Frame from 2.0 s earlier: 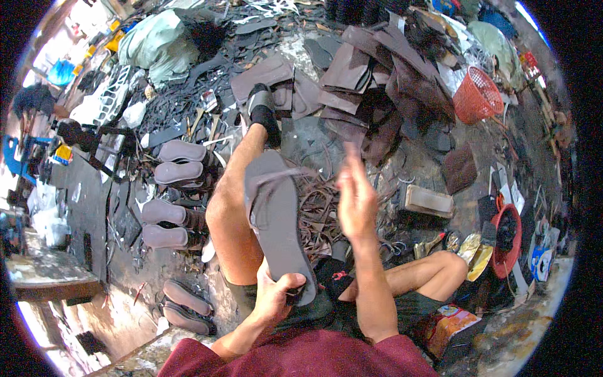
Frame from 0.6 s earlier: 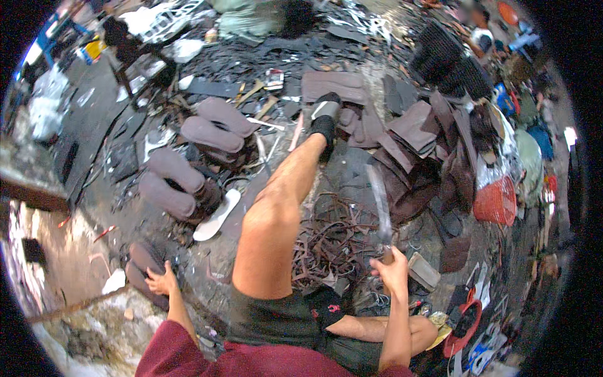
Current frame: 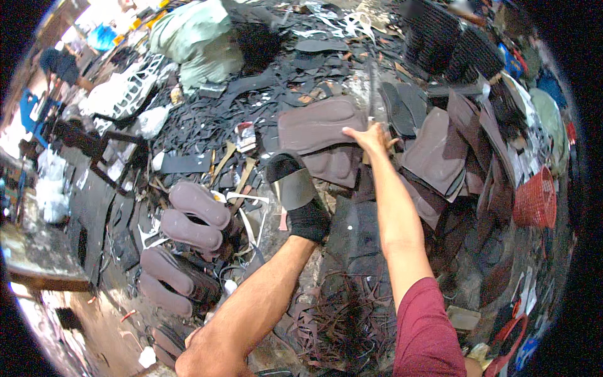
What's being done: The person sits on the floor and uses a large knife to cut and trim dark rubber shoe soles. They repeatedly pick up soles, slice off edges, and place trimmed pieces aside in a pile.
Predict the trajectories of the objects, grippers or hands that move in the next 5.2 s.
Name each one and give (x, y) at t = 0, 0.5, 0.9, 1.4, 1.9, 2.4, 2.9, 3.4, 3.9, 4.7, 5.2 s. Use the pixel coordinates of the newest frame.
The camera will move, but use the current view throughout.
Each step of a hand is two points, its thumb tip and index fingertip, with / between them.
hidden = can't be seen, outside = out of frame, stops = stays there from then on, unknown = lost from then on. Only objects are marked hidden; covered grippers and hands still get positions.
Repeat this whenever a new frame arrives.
large curved knife with wooden handle: (372, 104) (419, 80) (560, 211) (538, 274) (504, 349) outside outside (307, 335) (354, 366) outside outside
dark rubber sole 2: (320, 114) (335, 95) (478, 129) (408, 231) (375, 357) (318, 327) (308, 348) (302, 357) outside outside outside
dark rubber sole 3: (322, 136) (344, 131) (451, 191) (452, 235) outside (372, 292) (361, 313) (349, 329) (389, 279) stops
left hand: (288, 225)/(286, 227) (189, 324)/(188, 319) (382, 307)/(435, 291) (411, 306)/(405, 272) outside outside/(317, 354) outside/(308, 367) outside/(303, 372) outside outside outside
right hand: (344, 132)/(378, 126) (387, 130)/(407, 124) (514, 231)/(525, 229) (501, 316)/(498, 304) outside/(441, 367) outside outside outside/(348, 362) outside outside outside

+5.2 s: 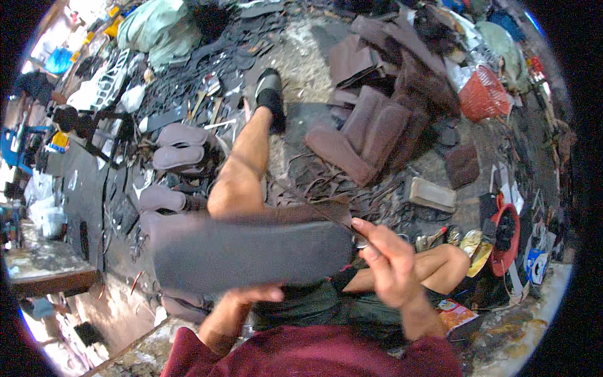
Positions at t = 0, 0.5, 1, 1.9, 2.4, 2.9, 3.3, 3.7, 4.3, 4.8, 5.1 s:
large curved knife with wooden handle: (320, 209) (363, 257) (278, 173) (282, 249) (247, 241) (411, 203) (400, 178) (333, 251) (380, 172) (401, 129) (420, 152)
dark rubber sole 2: (253, 253) (294, 199) (288, 220) (282, 283) (295, 292) (317, 309) (301, 193) (280, 189) (305, 288) (322, 247) (154, 224)
left hand: (263, 257)/(281, 218) (319, 207)/(315, 200) (319, 257)/(306, 235) (279, 253)/(283, 245) (306, 266)/(303, 248) (310, 319)/(321, 277) (313, 233)/(304, 216) (291, 206)/(300, 200) (313, 241)/(304, 201) (310, 266)/(303, 236) (150, 236)/(144, 238)
right hand: (364, 247)/(355, 219) (391, 300)/(391, 286) (329, 242)/(333, 235) (355, 277)/(349, 258) (321, 241)/(296, 222) (392, 284)/(393, 251) (379, 277)/(386, 248) (365, 299)/(366, 285) (361, 237)/(364, 210) (357, 203)/(357, 179) (393, 186)/(394, 178)

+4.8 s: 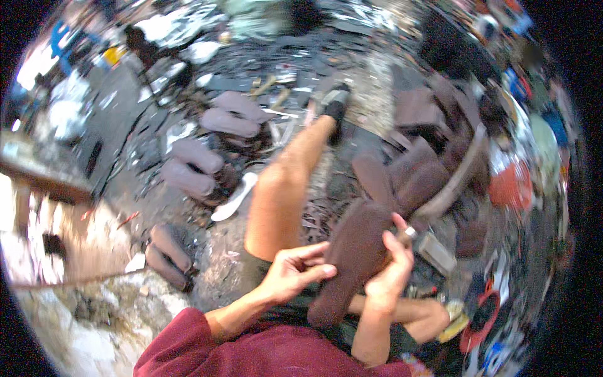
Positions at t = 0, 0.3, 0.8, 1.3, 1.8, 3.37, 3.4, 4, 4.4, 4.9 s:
large curved knife with wooden handle: (450, 188) (451, 213) (451, 195) (451, 181) (423, 220) (348, 227) (364, 227) (368, 281) (340, 198) (292, 217)
dark rubber sole 2: (351, 259) (184, 173) (188, 173) stops
dark rubber sole 3: (374, 181) (374, 181) (370, 170) (400, 193) (312, 241) (313, 278) (307, 274) (348, 210) (328, 224) (300, 275)
left hand: (335, 271)/(335, 244) (176, 182)/(166, 181) (193, 171)/(171, 180) (212, 172)/(192, 170) (321, 227)/(322, 191) (285, 253)/(301, 239) (282, 250)/(302, 230) (354, 234)/(345, 214) (330, 265)/(323, 235) (301, 227)/(310, 226)
right hand: (396, 232)/(399, 214) (419, 233)/(420, 227) (389, 209)/(403, 196) (408, 219)/(418, 216) (394, 265)/(394, 265) (369, 244)/(356, 223) (379, 249)/(369, 225) (377, 317)/(381, 303) (359, 254)/(364, 233) (327, 285)/(336, 264)

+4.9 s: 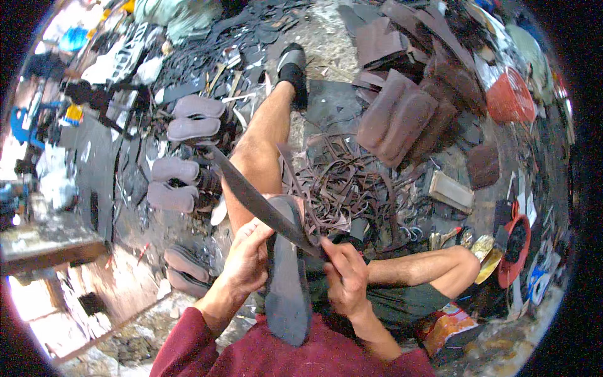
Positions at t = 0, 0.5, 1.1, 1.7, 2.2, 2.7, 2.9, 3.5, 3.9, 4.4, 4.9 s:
large curved knife with wooden handle: (264, 207) (281, 217) (351, 172) (338, 251) (294, 163) (422, 146) (428, 167) (425, 144) (468, 109) (464, 128) (462, 166)
dark rubber sole 3: (285, 269) (283, 273) (267, 218) (303, 199) (307, 201) (219, 165) (163, 162) (173, 171) stops
dark rubber sole 4: (383, 111) (383, 111) (383, 111) (383, 111) (383, 111) (383, 111) (383, 111) (389, 111) (366, 143) (369, 212) (331, 154)
dark rubber sole 5: (408, 125) (408, 125) (408, 125) (408, 125) (408, 125) (408, 125) (408, 125) (418, 126) (409, 147) (401, 242) (385, 142)
left hand: (269, 218)/(283, 211) (284, 243)/(292, 231) (291, 257)/(301, 209) (309, 225)/(313, 214) (326, 240)/(319, 223) (238, 194)/(208, 157) (185, 149)/(161, 156) (188, 148)/(166, 147) (364, 233)/(354, 155) (339, 249)/(349, 213) (358, 182)/(341, 166)
right hand: (327, 267)/(327, 243) (361, 248)/(347, 221) (398, 246)/(387, 219) (386, 295)/(386, 277) (337, 223)/(339, 201) (412, 193)/(414, 181) (427, 204)/(429, 196) (406, 142)/(423, 145) (420, 170)/(425, 162) (423, 210)/(438, 181) (397, 215)/(408, 205)

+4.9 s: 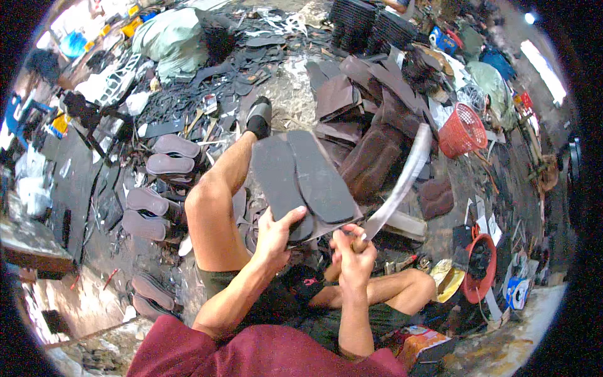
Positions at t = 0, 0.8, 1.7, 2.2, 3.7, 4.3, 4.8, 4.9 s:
large curved knife with wooden handle: (396, 193) (308, 268) (247, 146) (263, 142) (250, 249) (314, 279) (289, 205) (303, 182)
dark rubber sole 4: (281, 187) (253, 198) (245, 199) (250, 199) (267, 280) (266, 214) (267, 228) (264, 221)
dark rubber sole 5: (322, 177) (297, 188) (292, 192) (303, 177) (326, 202) stops
left hand: (302, 209)/(291, 200) (267, 222)/(251, 201) (261, 228)/(244, 204) (259, 238)/(242, 212) (240, 272)/(261, 264) (273, 229)/(269, 221) (274, 259)/(262, 240) (277, 260)/(264, 241)
right hand: (340, 238)/(350, 231) (319, 280)/(314, 266) (285, 228)/(291, 209) (269, 190)/(280, 167) (306, 255)/(294, 243) (339, 312)/(338, 298) (296, 237)/(300, 216) (290, 252)/(306, 219)

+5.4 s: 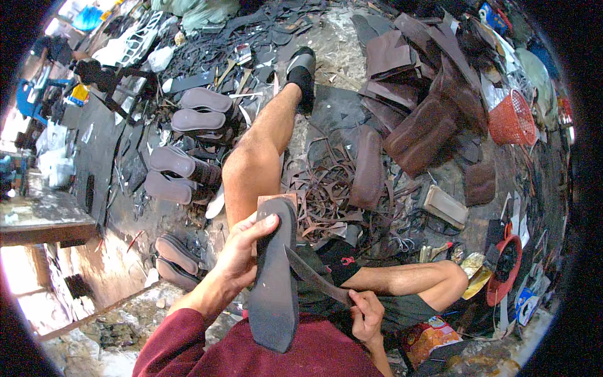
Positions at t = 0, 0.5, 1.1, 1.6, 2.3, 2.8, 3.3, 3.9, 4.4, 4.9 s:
large curved knife with wooden handle: (316, 279) (271, 213) (355, 166) (329, 234) (392, 182) (438, 212) (455, 175) (381, 181) (404, 160) (447, 161)
dark rubber sole 2: (168, 188) (168, 188) (168, 188) (168, 188) (168, 188) (168, 188) (168, 188) (168, 188) (170, 180) (137, 198)
dark rubber sole 4: (275, 273) (274, 262) (307, 172) (325, 196) (293, 158) (324, 175) (151, 163) (160, 167) stops
dark rubber sole 5: (367, 168) (367, 168) (367, 168) (367, 168) (367, 168) (367, 168) (367, 168) (359, 161) (367, 168) (340, 185)
left hand: (274, 217)/(282, 209) (292, 241)/(297, 227) (319, 222)/(312, 190) (323, 229)/(318, 212) (331, 194)/(346, 179) (336, 216)/(343, 196) (173, 150)/(151, 170) (163, 188)/(152, 209) (166, 187)/(159, 199) (336, 218)/(350, 147)
right hand: (348, 303)/(347, 289) (347, 242)/(335, 218) (387, 256)/(387, 226) (373, 283)/(372, 263) (348, 255)/(346, 249) (387, 235)/(392, 218) (422, 200)/(426, 197) (362, 187)/(386, 187) (376, 185)/(394, 180) (392, 220)/(406, 207)

